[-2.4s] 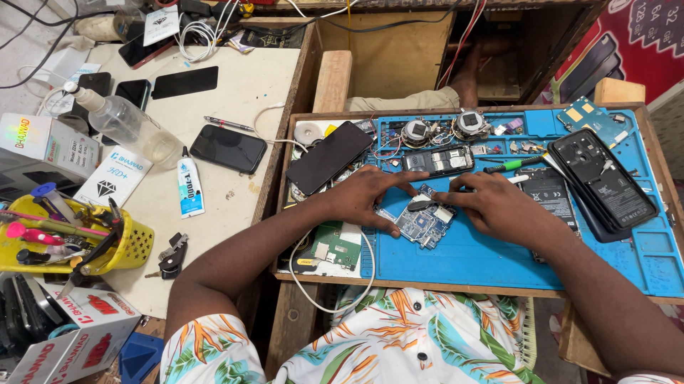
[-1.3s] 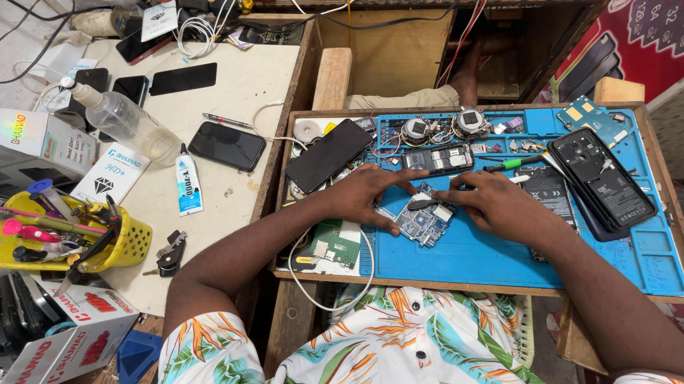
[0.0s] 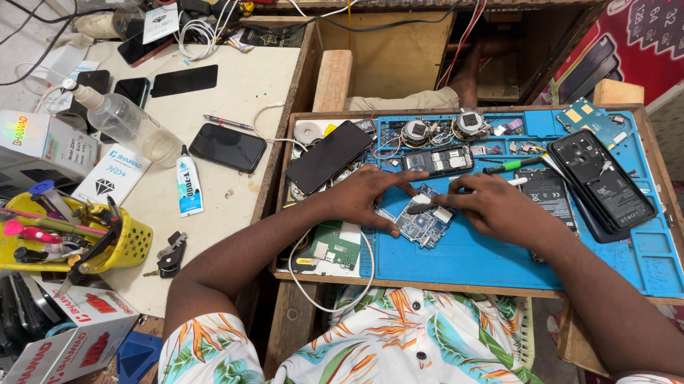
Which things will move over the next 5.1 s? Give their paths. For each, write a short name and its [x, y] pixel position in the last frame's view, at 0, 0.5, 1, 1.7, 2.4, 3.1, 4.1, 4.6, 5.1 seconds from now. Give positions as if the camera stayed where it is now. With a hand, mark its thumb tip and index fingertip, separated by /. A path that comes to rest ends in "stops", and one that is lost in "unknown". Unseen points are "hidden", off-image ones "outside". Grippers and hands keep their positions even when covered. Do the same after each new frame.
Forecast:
cleaning brush with dark head and white handle: [427, 207] [421, 219] [425, 209] [425, 210] [429, 210] [430, 209] [405, 215] [395, 214] [423, 225]
right hand: [464, 213]/[430, 198] [463, 223]/[431, 212] [465, 218]/[428, 201] [463, 218]/[430, 204] [470, 217]/[432, 202] [471, 217]/[433, 201] [445, 230]/[409, 212] [430, 229]/[400, 212] [461, 230]/[424, 221]

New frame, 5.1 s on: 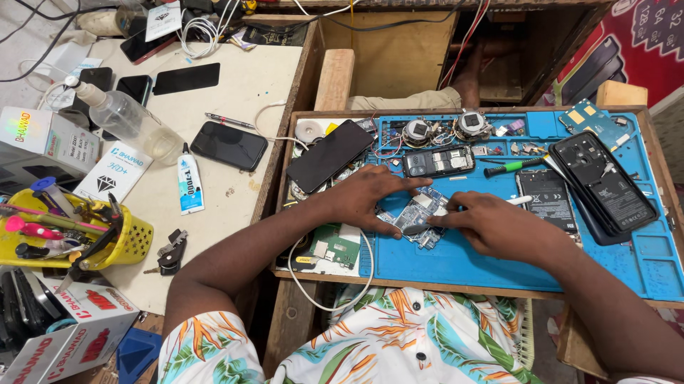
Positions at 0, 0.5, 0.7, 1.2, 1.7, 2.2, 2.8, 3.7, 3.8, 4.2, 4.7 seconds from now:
blue phone circuit board: [422, 218] [416, 227] [412, 230] [416, 229] [421, 217] [425, 218] stops
cleaning brush with dark head and white handle: [424, 226] [396, 213] [390, 211] [396, 218] [422, 226] [451, 207] [458, 218] [438, 193] [427, 205] [425, 210] [448, 185]
right hand: [462, 231]/[425, 222] [435, 230]/[404, 214] [427, 225]/[397, 208] [433, 232]/[398, 215] [460, 229]/[422, 221] [493, 214]/[456, 201] [488, 222]/[462, 213] [477, 206]/[442, 189] [466, 214]/[433, 201] [470, 218]/[431, 202] [485, 205]/[450, 184]

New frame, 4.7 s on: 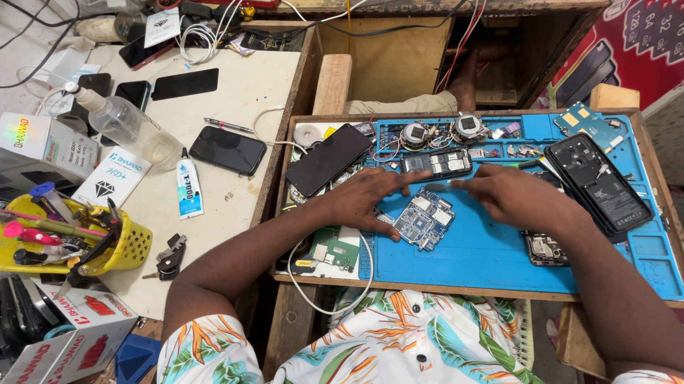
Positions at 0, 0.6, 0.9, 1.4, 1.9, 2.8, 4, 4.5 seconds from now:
cleaning brush with dark head and white handle: [445, 187] [449, 196] [433, 204] [439, 196] [417, 219] [443, 205] [439, 191] [424, 219]
right hand: [481, 206]/[446, 185] [480, 207]/[453, 193] [472, 213]/[433, 198] [474, 212]/[433, 193] [462, 223]/[431, 211] [474, 216]/[439, 202] [475, 208]/[442, 186] [459, 223]/[430, 212]

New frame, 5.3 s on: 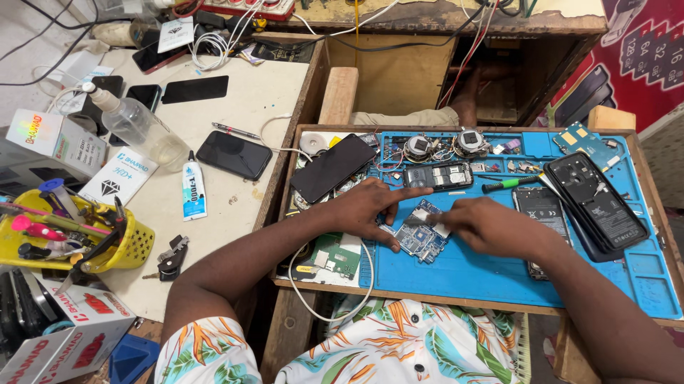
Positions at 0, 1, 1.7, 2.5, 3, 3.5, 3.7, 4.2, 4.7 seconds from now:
cleaning brush with dark head and white handle: [438, 219] [440, 247] [452, 203] [430, 216] [430, 238] [454, 217] [445, 199] [452, 214] [443, 211]
right hand: [460, 233]/[432, 220] [466, 251]/[441, 242] [483, 216]/[453, 197] [460, 230]/[435, 215] [459, 245]/[432, 235] [477, 225]/[457, 213] [480, 213]/[457, 196] [473, 225]/[451, 213] [470, 220]/[448, 207]

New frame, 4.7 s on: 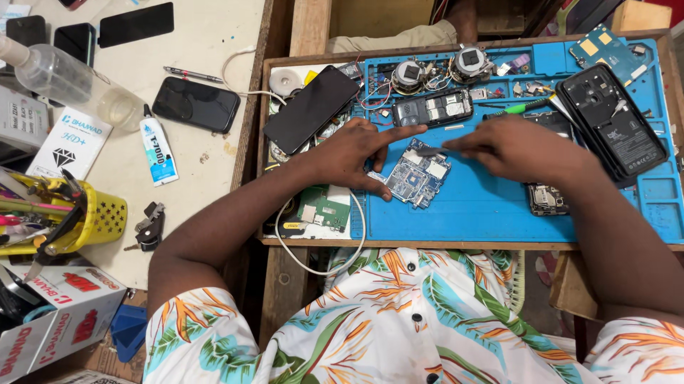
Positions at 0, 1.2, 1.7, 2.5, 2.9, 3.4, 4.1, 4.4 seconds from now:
cleaning brush with dark head and white handle: [439, 150] [442, 145] [436, 141] [444, 147] [449, 145] [437, 151] [433, 160] [424, 165]
left hand: [388, 205]/[422, 129] [390, 205]/[423, 129] [391, 203]/[424, 127] [390, 204]/[424, 127] [392, 203]/[425, 126] [389, 204]/[423, 130] [387, 204]/[408, 154] [376, 200]/[405, 162]
right hand: [470, 159]/[445, 146] [474, 153]/[446, 139] [477, 150]/[449, 135] [481, 153]/[453, 142] [486, 153]/[450, 139] [471, 161]/[443, 150] [471, 168]/[433, 156] [454, 178]/[433, 159]

